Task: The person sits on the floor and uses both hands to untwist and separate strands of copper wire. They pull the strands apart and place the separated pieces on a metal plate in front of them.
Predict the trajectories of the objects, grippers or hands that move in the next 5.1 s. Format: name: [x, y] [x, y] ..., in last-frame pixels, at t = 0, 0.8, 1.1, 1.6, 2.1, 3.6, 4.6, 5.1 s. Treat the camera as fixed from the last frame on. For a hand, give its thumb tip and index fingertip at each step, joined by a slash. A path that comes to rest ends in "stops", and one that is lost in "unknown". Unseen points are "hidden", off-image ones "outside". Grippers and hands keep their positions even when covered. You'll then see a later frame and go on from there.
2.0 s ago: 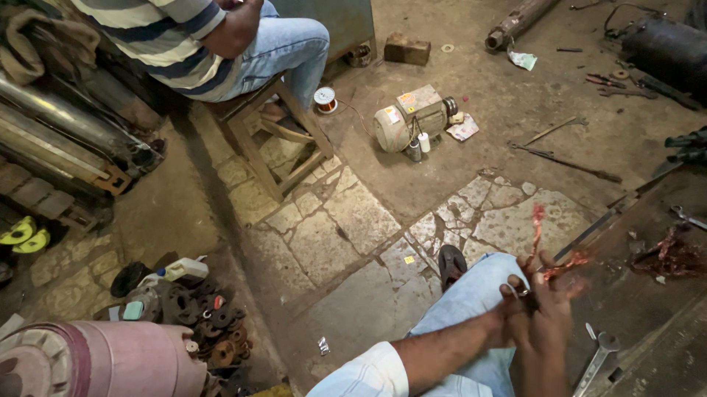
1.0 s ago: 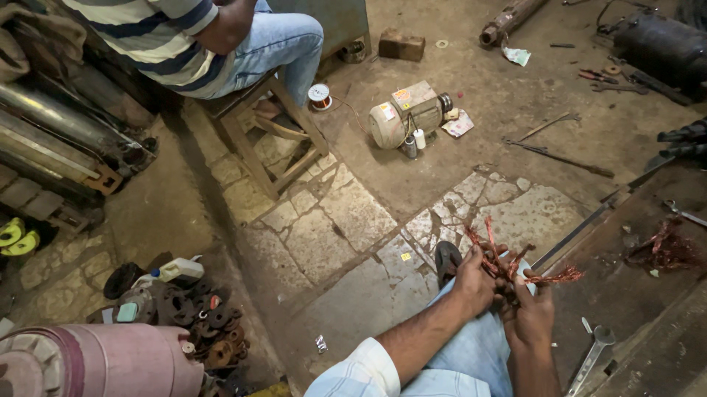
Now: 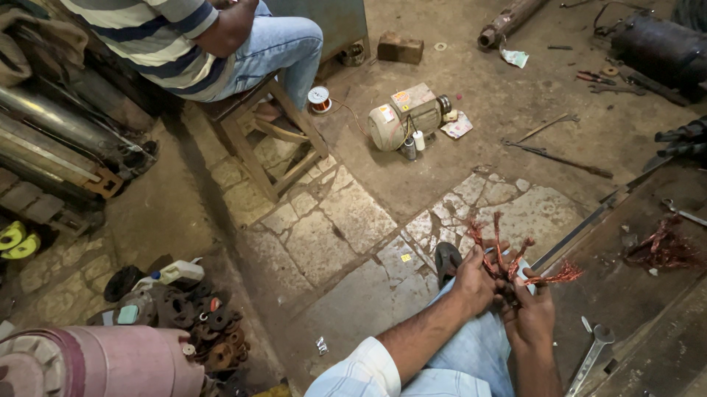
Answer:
bunch of twisted copper wire strands: [511, 264] [511, 265] [512, 265] [508, 263] [514, 268] [499, 264] [472, 252] [482, 256]
left hand: [474, 246]/[507, 246] [476, 246]/[497, 244] [478, 244]/[499, 244] [493, 260]/[501, 244] [486, 244]/[499, 255] [485, 246]/[509, 250] [466, 243]/[474, 256] [474, 247]/[489, 257]
right hand: [519, 280]/[526, 270] [520, 284]/[526, 273] [521, 283]/[525, 269] [528, 286]/[540, 275] [527, 281]/[516, 276] [488, 285]/[510, 273] [519, 284]/[513, 280] [561, 343]/[554, 341]

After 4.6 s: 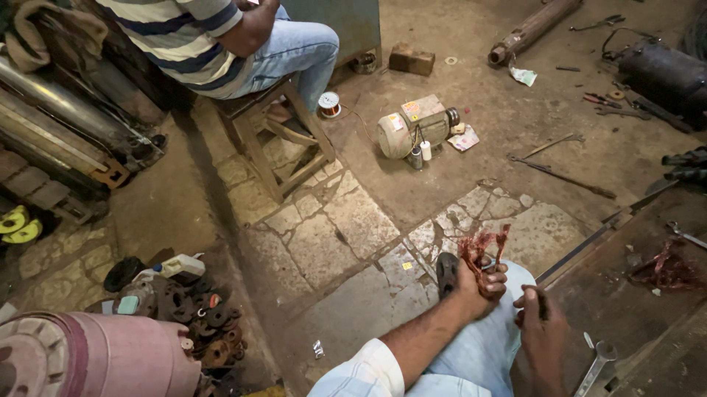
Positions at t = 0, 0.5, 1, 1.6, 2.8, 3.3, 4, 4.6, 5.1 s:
bunch of twisted copper wire strands: [483, 259] [493, 264] [550, 312] [558, 326] [568, 328] [576, 332] [581, 334] [572, 331] [545, 293]
left hand: [476, 250]/[484, 263] [484, 254]/[500, 265] [538, 295]/[554, 316] [556, 319]/[567, 328] [577, 350]/[574, 348] [579, 353]/[575, 351] [583, 356]/[571, 356] [577, 349]/[570, 345] [555, 312]/[563, 311]
right hand: [530, 293]/[524, 289] [569, 355]/[561, 353] [590, 361]/[583, 360] [611, 363]/[589, 359] [609, 366]/[609, 366] [587, 356]/[588, 357] [586, 358]/[585, 357] [591, 361]/[591, 357] [592, 361]/[592, 359]

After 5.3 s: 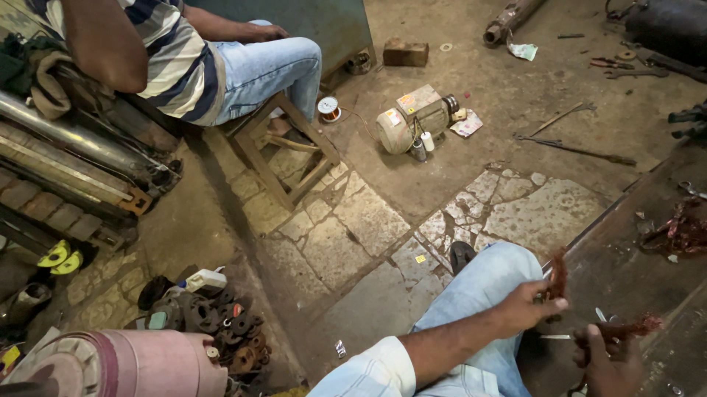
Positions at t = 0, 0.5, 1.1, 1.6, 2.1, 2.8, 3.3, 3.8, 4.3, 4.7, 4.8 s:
bunch of twisted copper wire strands: [556, 280] [562, 292] [565, 292] [565, 296] [561, 299] [565, 304] [577, 301] [584, 305] [579, 303] [586, 311] [588, 311]
left hand: [565, 303]/[567, 299] [567, 313]/[563, 291] [570, 315]/[564, 293] [568, 317]/[568, 295] [567, 322]/[570, 298] [569, 326]/[572, 303] [574, 313]/[574, 297] [577, 320]/[567, 303] [582, 327]/[574, 303] [587, 332]/[586, 317] [586, 333]/[590, 314]
right hand: [593, 329]/[599, 333] [579, 329]/[589, 320] [579, 328]/[584, 321] [581, 328]/[584, 323] [577, 334]/[581, 324] [578, 335]/[593, 319] [550, 329]/[564, 307] [550, 328]/[562, 309] [558, 329]/[561, 313] [559, 336]/[565, 311] [561, 336]/[571, 309]

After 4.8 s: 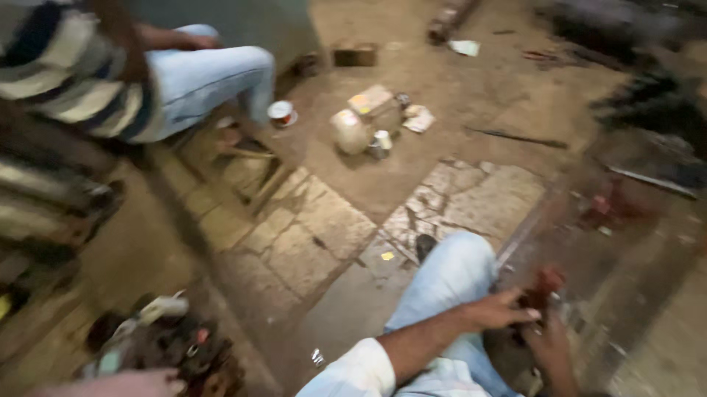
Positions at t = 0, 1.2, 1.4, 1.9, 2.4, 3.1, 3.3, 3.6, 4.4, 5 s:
bunch of twisted copper wire strands: [541, 292] [528, 306] [528, 308] [543, 311] [546, 311] [531, 299] [524, 302] [526, 304] [527, 317] [521, 318]
left hand: [541, 313]/[543, 294] [518, 312]/[519, 309] [527, 322]/[528, 318] [536, 322]/[540, 315] [538, 329]/[543, 319] [517, 305]/[523, 304] [511, 304]/[520, 305] [513, 304]/[520, 307] [518, 314]/[526, 316] [517, 317]/[523, 315]
right hand: [521, 318]/[527, 291] [531, 333]/[532, 327] [524, 333]/[527, 326] [538, 326]/[547, 320] [544, 327]/[544, 321] [519, 329]/[543, 312] [512, 330]/[531, 311] [516, 335]/[538, 315] [509, 346]/[508, 336] [502, 337]/[501, 345]

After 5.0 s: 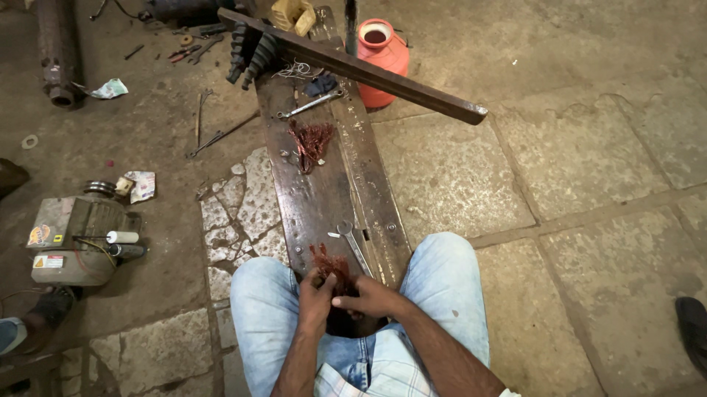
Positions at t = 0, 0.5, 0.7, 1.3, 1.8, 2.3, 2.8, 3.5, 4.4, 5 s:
bunch of twisted copper wire strands: [335, 275] [327, 281] [332, 280] [337, 281] [337, 281] [343, 269] [345, 266] [341, 251] [343, 254] [350, 255]
left hand: [332, 276]/[334, 269] [327, 282]/[328, 271] [329, 282]/[331, 270] [328, 279]/[333, 272] [337, 281]/[341, 275] [335, 273]/[339, 268] [362, 288]/[357, 263] [353, 276]/[343, 258] [352, 275]/[347, 257] [361, 279]/[358, 266]
right hand: [337, 304]/[344, 305] [331, 306]/[336, 308] [332, 309]/[337, 309] [333, 310]/[326, 298] [339, 316]/[335, 309] [340, 292]/[342, 307] [350, 283]/[345, 274] [343, 290]/[338, 284] [346, 289]/[336, 279] [352, 291]/[344, 281]

